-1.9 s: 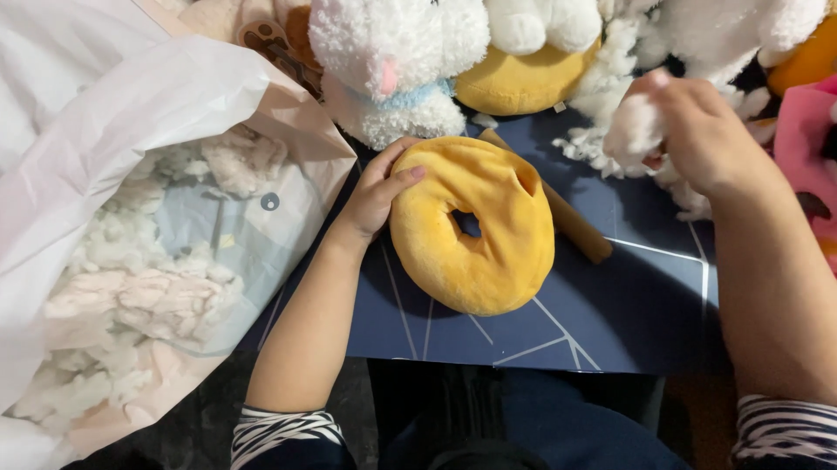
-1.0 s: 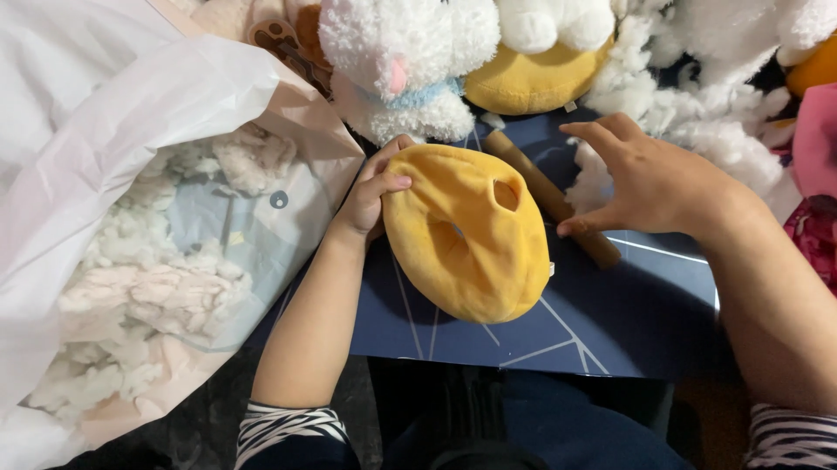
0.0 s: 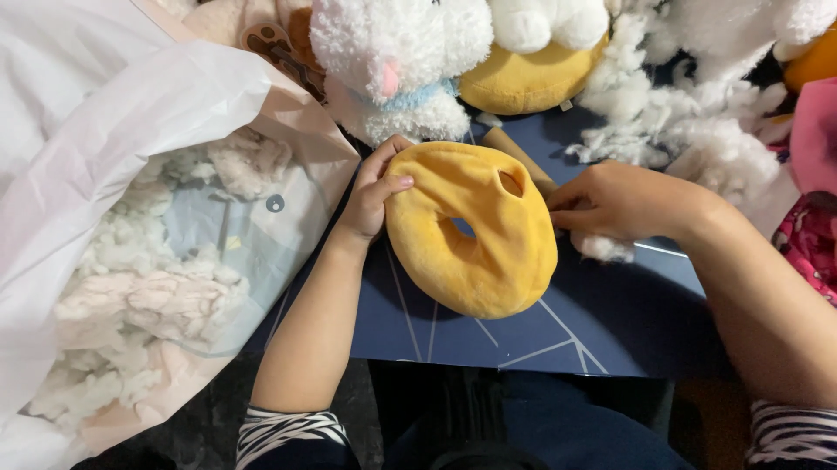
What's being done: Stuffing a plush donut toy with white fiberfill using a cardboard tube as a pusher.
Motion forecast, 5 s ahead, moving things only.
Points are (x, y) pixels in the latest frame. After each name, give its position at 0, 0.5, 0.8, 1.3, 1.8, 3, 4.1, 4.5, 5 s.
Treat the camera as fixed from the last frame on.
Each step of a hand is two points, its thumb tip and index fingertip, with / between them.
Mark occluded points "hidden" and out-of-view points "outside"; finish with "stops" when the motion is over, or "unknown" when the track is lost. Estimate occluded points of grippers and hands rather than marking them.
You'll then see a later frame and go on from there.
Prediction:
yellow plush donut with pink icing: (471, 228) (472, 228) (477, 233) (480, 252) (494, 246) (507, 269) (512, 268) (512, 270) (516, 260)
brown cardboard tube: (539, 180) (578, 135) (587, 133) stops
small clump of white fiberfill: (602, 244) (640, 199) (603, 175) (586, 178) (602, 163) (530, 227) hidden hidden (497, 199)
left hand: (411, 178)/(414, 167) (409, 178)/(423, 153) (418, 182)/(430, 162) (434, 195)/(416, 197) (477, 177)/(480, 170) (489, 182)/(490, 188) (491, 196)/(495, 185) (483, 190)/(489, 183) (472, 185)/(477, 176)
right hand: (551, 215)/(538, 215) (593, 158)/(607, 172) (582, 121)/(619, 155) (559, 164)/(592, 174) (600, 133)/(613, 147) (509, 236)/(500, 235) (494, 226)/(495, 229) (521, 232)/(526, 245) (512, 201)/(502, 191)

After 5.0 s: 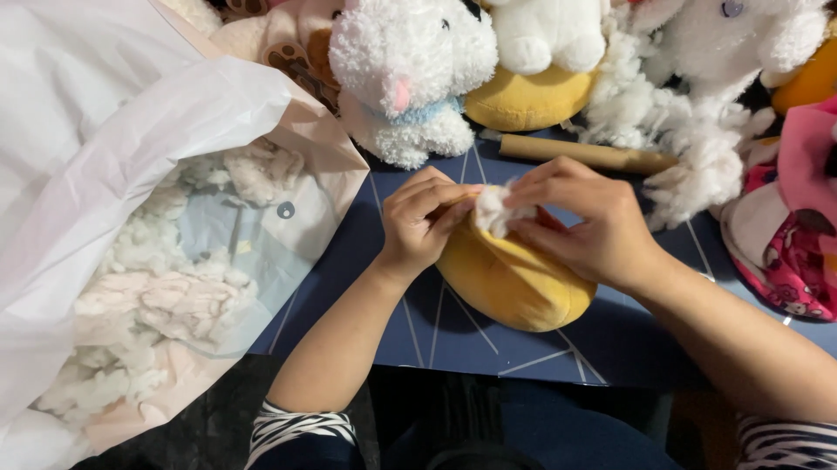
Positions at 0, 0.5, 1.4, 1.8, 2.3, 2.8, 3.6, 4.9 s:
yellow plush donut with pink icing: (515, 268) (520, 277) (509, 253) (505, 247) (539, 164) (515, 193) (527, 266) (513, 209)
small clump of white fiberfill: (498, 210) (509, 241) (498, 196) hidden hidden hidden hidden hidden
left hand: (475, 196)/(480, 188) (484, 208)/(491, 199) (459, 197)/(464, 185) (462, 203)/(467, 190) (497, 245)/(503, 229) (474, 194)/(457, 144) (482, 229)/(487, 214) (455, 193)/(455, 168)
right hand: (513, 212)/(503, 203) (528, 229)/(530, 258) (509, 259)/(528, 223) (500, 264)/(519, 231) (543, 176)/(554, 184) (522, 206)/(532, 195) (567, 215)/(523, 211) (703, 95)/(691, 48)

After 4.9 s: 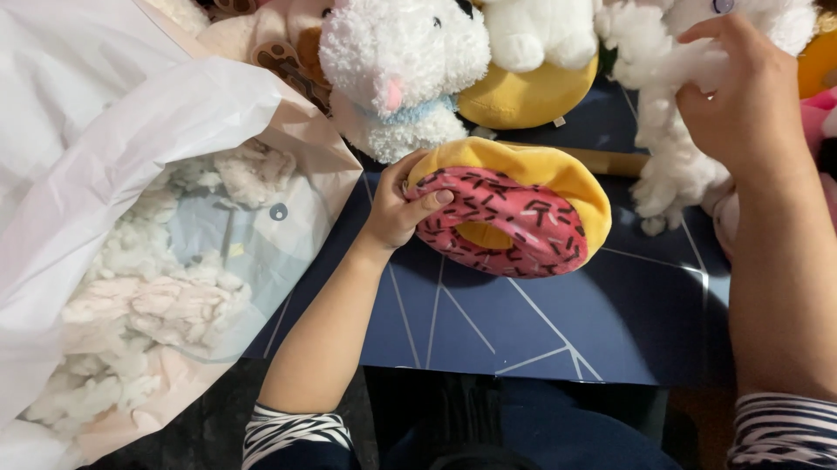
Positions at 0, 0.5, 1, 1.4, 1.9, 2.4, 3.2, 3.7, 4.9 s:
yellow plush donut with pink icing: (509, 209) (509, 205) (518, 216) (521, 224) (510, 226) (489, 221) (498, 242) (516, 237) (517, 239)
larger clump of white fiberfill: (654, 55) (750, 49) (737, 55) (619, 150) (583, 197) (527, 239) (554, 227) (569, 220) (549, 215)
left hand: (450, 194)/(450, 168) (452, 202)/(443, 182) (467, 234)/(461, 182) (475, 244)/(469, 188) (486, 243)/(482, 219) (492, 248)/(488, 240) (515, 260)/(521, 263) (508, 257)/(509, 246) (502, 264)/(499, 233)
right hand: (696, 92)/(684, 45) (726, 57)/(737, 44) (771, 45)/outside (645, 142)/(650, 124) (582, 199)/(576, 206) (514, 251)/(521, 222) (514, 239)/(511, 215) (575, 240)/(565, 197) (530, 247)/(532, 200)

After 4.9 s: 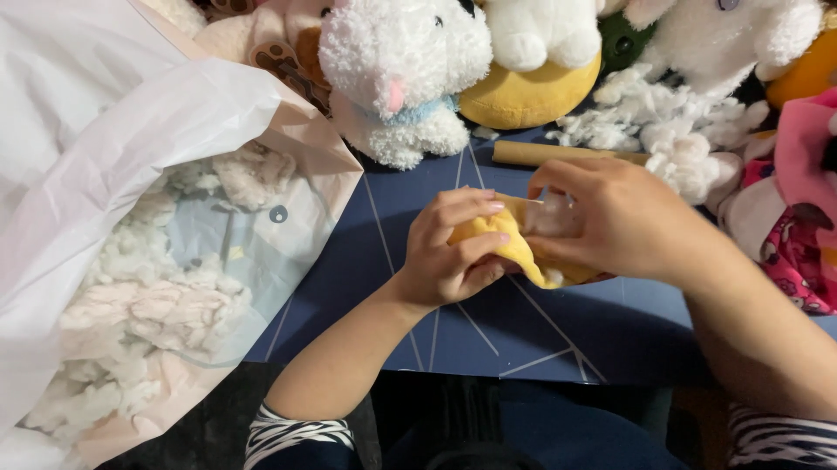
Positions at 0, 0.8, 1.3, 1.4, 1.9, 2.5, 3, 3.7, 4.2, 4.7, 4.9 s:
yellow plush donut with pink icing: (521, 240) (522, 233) (525, 225) (523, 224) (534, 249) (543, 246) (549, 259) (555, 274) (551, 244) (513, 196) (511, 201)
brown cardboard tube: (573, 154) (573, 154) (573, 154) (573, 154) (573, 154) (573, 154) (573, 154) (573, 154) (573, 154) (578, 158) (577, 132)
larger clump of white fiberfill: (552, 215) (542, 222) (535, 227) (528, 222) hidden hidden hidden hidden hidden hidden hidden
left hand: (505, 265)/(503, 235) (545, 266)/(527, 205) (521, 250)/(490, 171) (520, 251)/(496, 178) (525, 284)/(521, 215) (516, 275)/(510, 205) (538, 294)/(538, 234) (556, 302)/(546, 246) (509, 248)/(491, 168) (451, 208)/(435, 146) (450, 205)/(444, 159)
right hand: (533, 248)/(535, 200) (543, 202)/(554, 190) (565, 261)/(537, 243) (549, 264)/(535, 259) (538, 238)/(535, 200) (568, 256)/(540, 192) (538, 252)/(543, 222) (536, 237)/(550, 226) (564, 202)/(556, 193) (600, 170)/(597, 149) (604, 161)/(605, 132)

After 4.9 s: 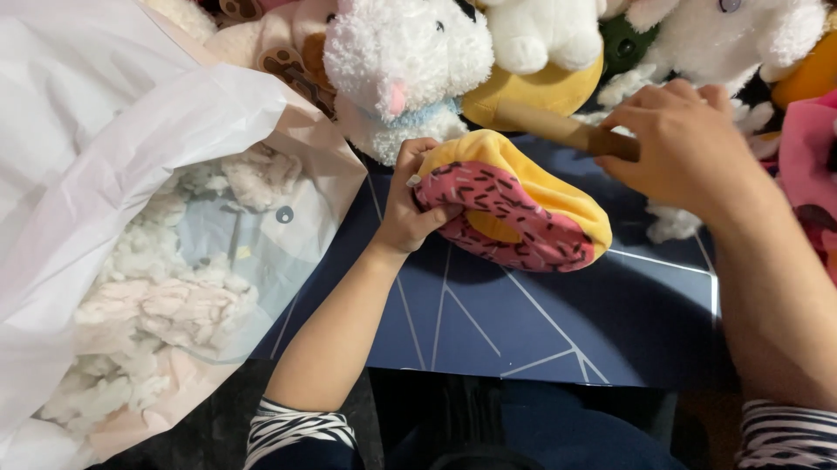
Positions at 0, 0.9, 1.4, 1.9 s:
yellow plush donut with pink icing: (513, 202) (519, 205) (507, 217) (497, 213)
brown cardboard tube: (578, 134) (625, 189) (668, 210) (654, 167)
left hand: (453, 206)/(447, 161) (469, 232)/(436, 178) (448, 222)/(416, 182) (426, 220)/(404, 185)
right hand: (607, 163)/(608, 134) (659, 225)/(641, 163) (724, 229)/(686, 169) (703, 183)/(678, 137)

